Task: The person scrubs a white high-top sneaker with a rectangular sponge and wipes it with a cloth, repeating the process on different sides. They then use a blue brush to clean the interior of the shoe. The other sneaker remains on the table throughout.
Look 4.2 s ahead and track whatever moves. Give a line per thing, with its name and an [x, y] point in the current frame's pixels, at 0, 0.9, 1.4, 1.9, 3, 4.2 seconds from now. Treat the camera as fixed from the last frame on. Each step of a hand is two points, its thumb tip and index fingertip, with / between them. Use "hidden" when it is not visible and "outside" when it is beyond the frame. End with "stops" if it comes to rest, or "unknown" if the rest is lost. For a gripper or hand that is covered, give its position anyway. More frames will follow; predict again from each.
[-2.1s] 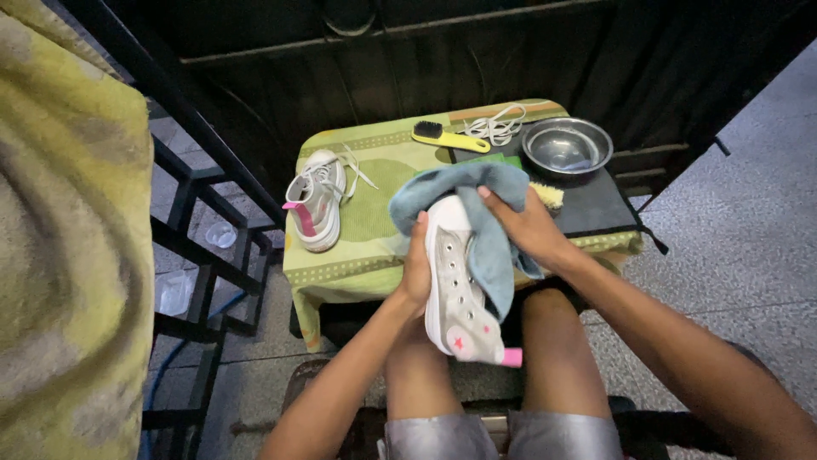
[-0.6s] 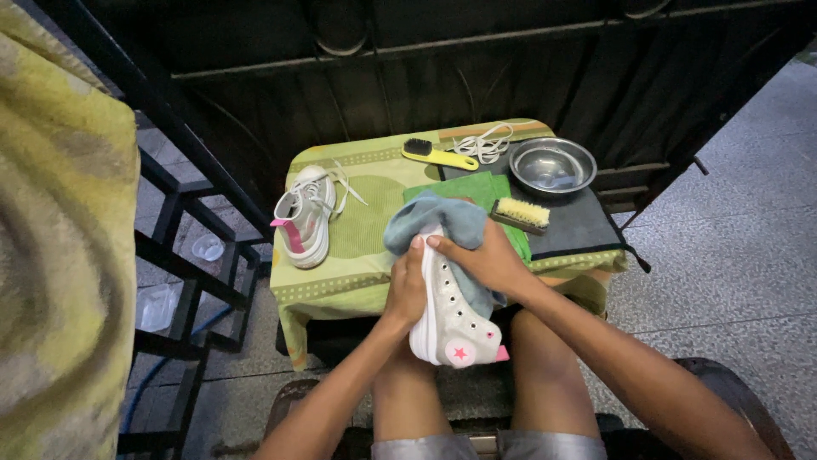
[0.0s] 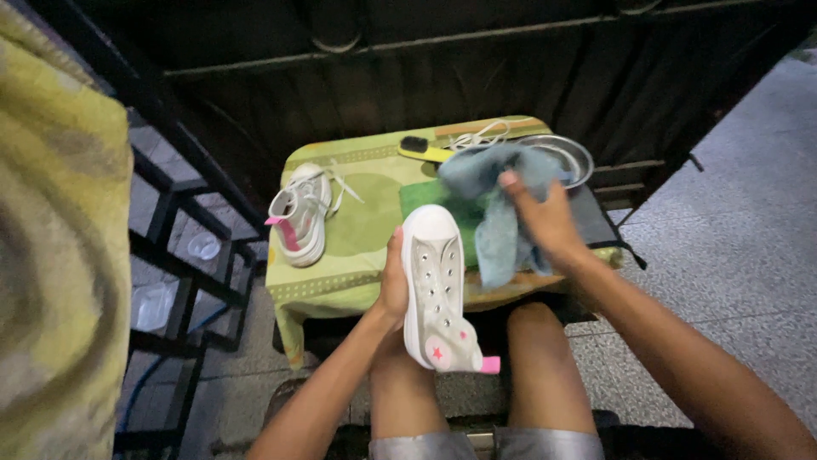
white high-top sneaker without laces: [437, 291] [449, 326] [443, 297] [446, 314] [452, 318] [446, 314]
blue-grey cloth: [500, 198] [444, 234] [483, 211] [448, 224] [420, 233] [433, 228]
left hand: [402, 231]/[450, 228] [428, 248]/[446, 280] [407, 226]/[447, 249] [423, 231]/[459, 253] [427, 256]/[442, 273] [426, 242]/[449, 269]
right hand: [500, 164]/[538, 170] [444, 255]/[444, 219] [520, 178]/[521, 166] [455, 231]/[451, 212] [423, 262]/[433, 186] [444, 237]/[442, 210]

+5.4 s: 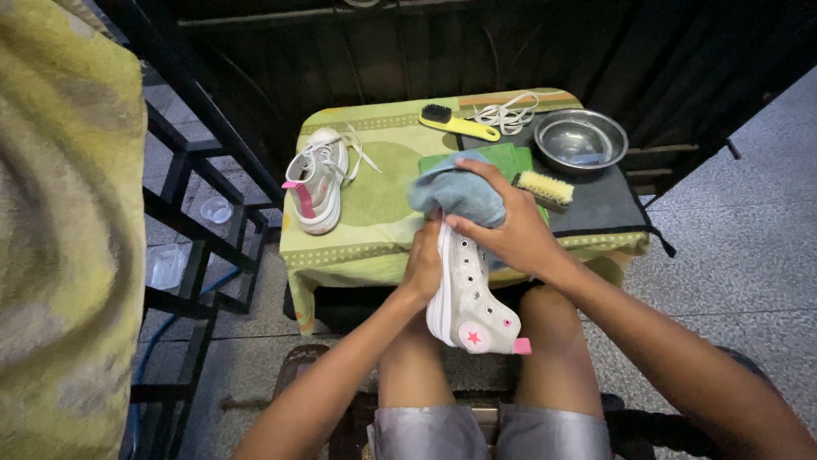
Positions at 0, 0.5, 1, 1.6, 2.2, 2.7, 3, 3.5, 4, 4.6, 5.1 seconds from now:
white high-top sneaker without laces: [467, 287] [461, 275] [431, 249] [386, 218] [444, 183] [459, 193] [466, 190] [473, 187] [464, 190] [474, 189] [461, 231]
blue-grey cloth: [460, 193] [475, 181] [489, 186] [399, 189] stops
left hand: [442, 209]/[470, 226] [434, 198]/[477, 205] [388, 187]/[454, 199] [325, 179]/[384, 166] [477, 210]/[383, 170] [464, 241]/[454, 191] [461, 219]/[458, 221] [484, 210]/[470, 192] [390, 130]/[393, 116] [419, 154]/[425, 140] [430, 182]/[428, 168]
right hand: [445, 219]/[456, 159] [467, 195]/[479, 155] [499, 158]/[511, 135] [434, 173]/[427, 167] [487, 216]/[501, 218] [517, 192]/[521, 195] [509, 207]/[515, 214] [519, 204]/[523, 210] [528, 206]/[529, 216] [523, 217]/[522, 224] [511, 222]/[510, 217]

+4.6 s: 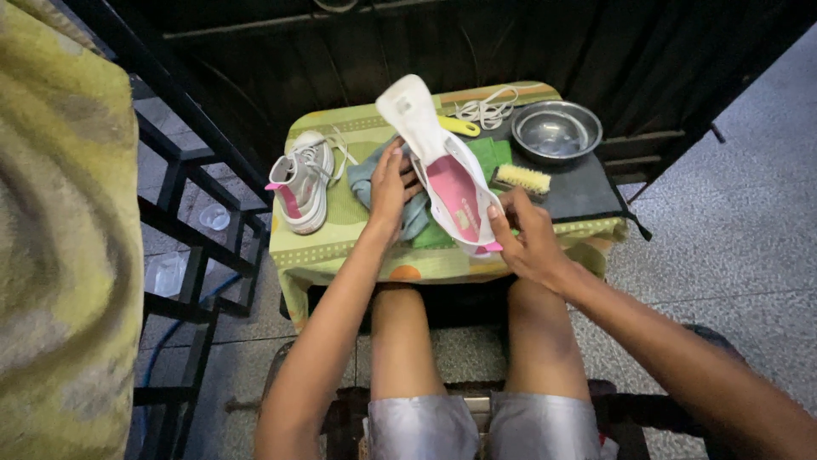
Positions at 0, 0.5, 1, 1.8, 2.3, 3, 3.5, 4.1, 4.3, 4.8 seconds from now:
white high-top sneaker without laces: [449, 183] [439, 225] [464, 277] [411, 179] [375, 175] [423, 197] [423, 200] [424, 201] [430, 205] [432, 207]
blue and yellow handled brush: [456, 125] [456, 125] [456, 125] [456, 125] [501, 126] [560, 128] [586, 85] [576, 107] [592, 73] [488, 148]
left hand: [396, 152]/[403, 138] [405, 178]/[405, 165] [440, 220]/[443, 209] [391, 215]/[379, 201] [318, 180]/[340, 175] [374, 187]/[393, 193] [370, 192]/[394, 180] [367, 190]/[394, 180] [371, 191]/[396, 197] [380, 210]/[401, 216]
right hand: [495, 207]/[495, 215] [480, 211]/[481, 207] [471, 208]/[463, 212] [491, 75]/[480, 99] [445, 125]/[446, 119] [568, 139]/[583, 126] [589, 102]/[611, 83] [585, 134]/[603, 116] [600, 107]/[624, 62] [495, 161]/[498, 131]

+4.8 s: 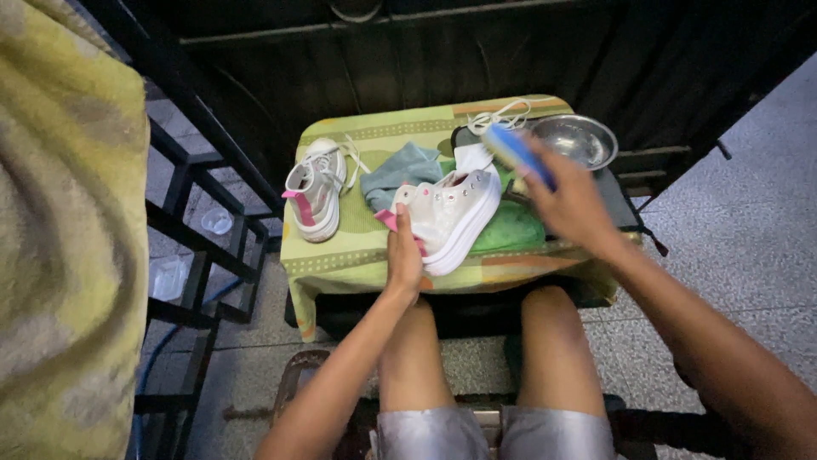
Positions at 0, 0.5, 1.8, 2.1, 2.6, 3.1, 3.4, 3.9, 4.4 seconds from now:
white high-top sneaker without laces: [449, 213] [456, 212] [467, 218] [458, 210] [458, 220] stops
blue and yellow handled brush: [521, 157] [450, 227] [493, 221] [487, 231] [496, 182] [486, 199] [498, 187] [479, 217] [509, 175]
left hand: [397, 215]/[416, 222] [418, 184]/[433, 209] [445, 216]/[442, 206] [422, 212]/[423, 205] [416, 210]/[423, 217] [422, 216]/[426, 223] stops
right hand: [520, 170]/[522, 139] [455, 247]/[444, 214] [480, 234]/[475, 196] [475, 244]/[465, 208] [498, 198]/[495, 171] [481, 217]/[473, 187] [494, 204]/[489, 174] [474, 240]/[470, 199] [509, 197]/[508, 165]

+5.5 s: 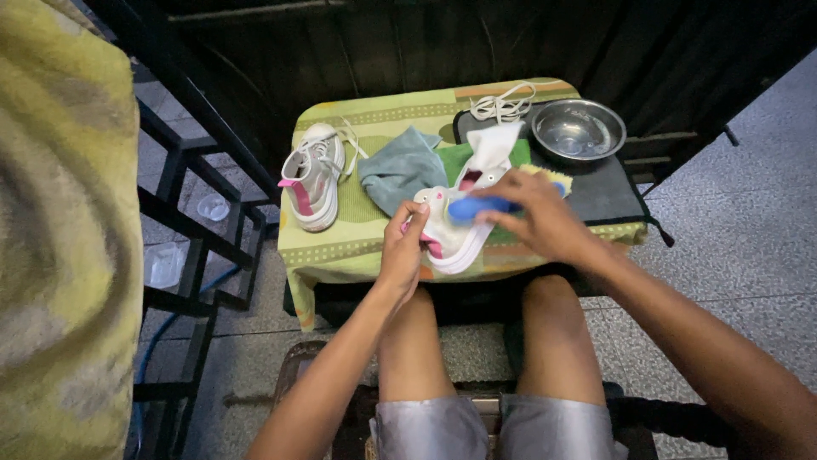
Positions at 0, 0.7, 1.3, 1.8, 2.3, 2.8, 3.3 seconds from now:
blue and yellow handled brush: [489, 206] [487, 226] [487, 208] [483, 218] [483, 223] [514, 191] [493, 214]
right hand: [479, 219]/[469, 196] [468, 243]/[460, 220] [475, 222]/[467, 199] [470, 236]/[460, 209] [469, 240]/[463, 217] [499, 207]/[492, 182] [477, 227]/[471, 211]

